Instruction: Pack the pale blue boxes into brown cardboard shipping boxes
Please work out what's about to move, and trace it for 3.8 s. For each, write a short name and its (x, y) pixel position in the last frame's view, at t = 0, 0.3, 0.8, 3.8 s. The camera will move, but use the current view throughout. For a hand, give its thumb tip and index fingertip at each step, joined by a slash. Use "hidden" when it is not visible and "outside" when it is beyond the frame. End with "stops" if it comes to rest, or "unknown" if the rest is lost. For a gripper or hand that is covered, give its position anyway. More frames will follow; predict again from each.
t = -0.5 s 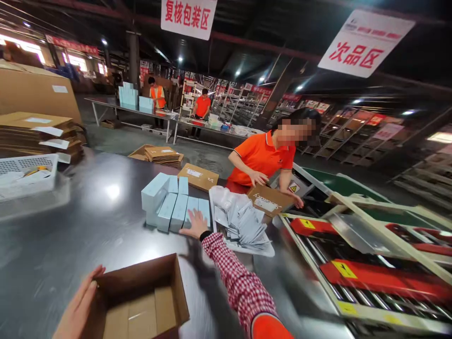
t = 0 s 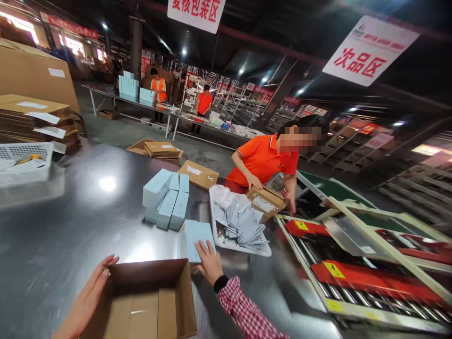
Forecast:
open brown cardboard shipping box: (141, 301) (136, 326) hidden hidden
pair of pale blue boxes: (197, 241) (214, 286) outside outside
left hand: (108, 267)/(115, 258) (120, 273)/(127, 265) unknown
right hand: (199, 265)/(195, 242) (228, 306)/(225, 279) outside (264, 243)/(260, 244)

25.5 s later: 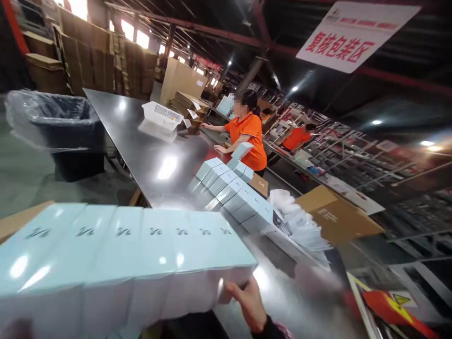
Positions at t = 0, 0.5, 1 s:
row of seven pale blue boxes: (124, 259) (159, 221) (183, 195)

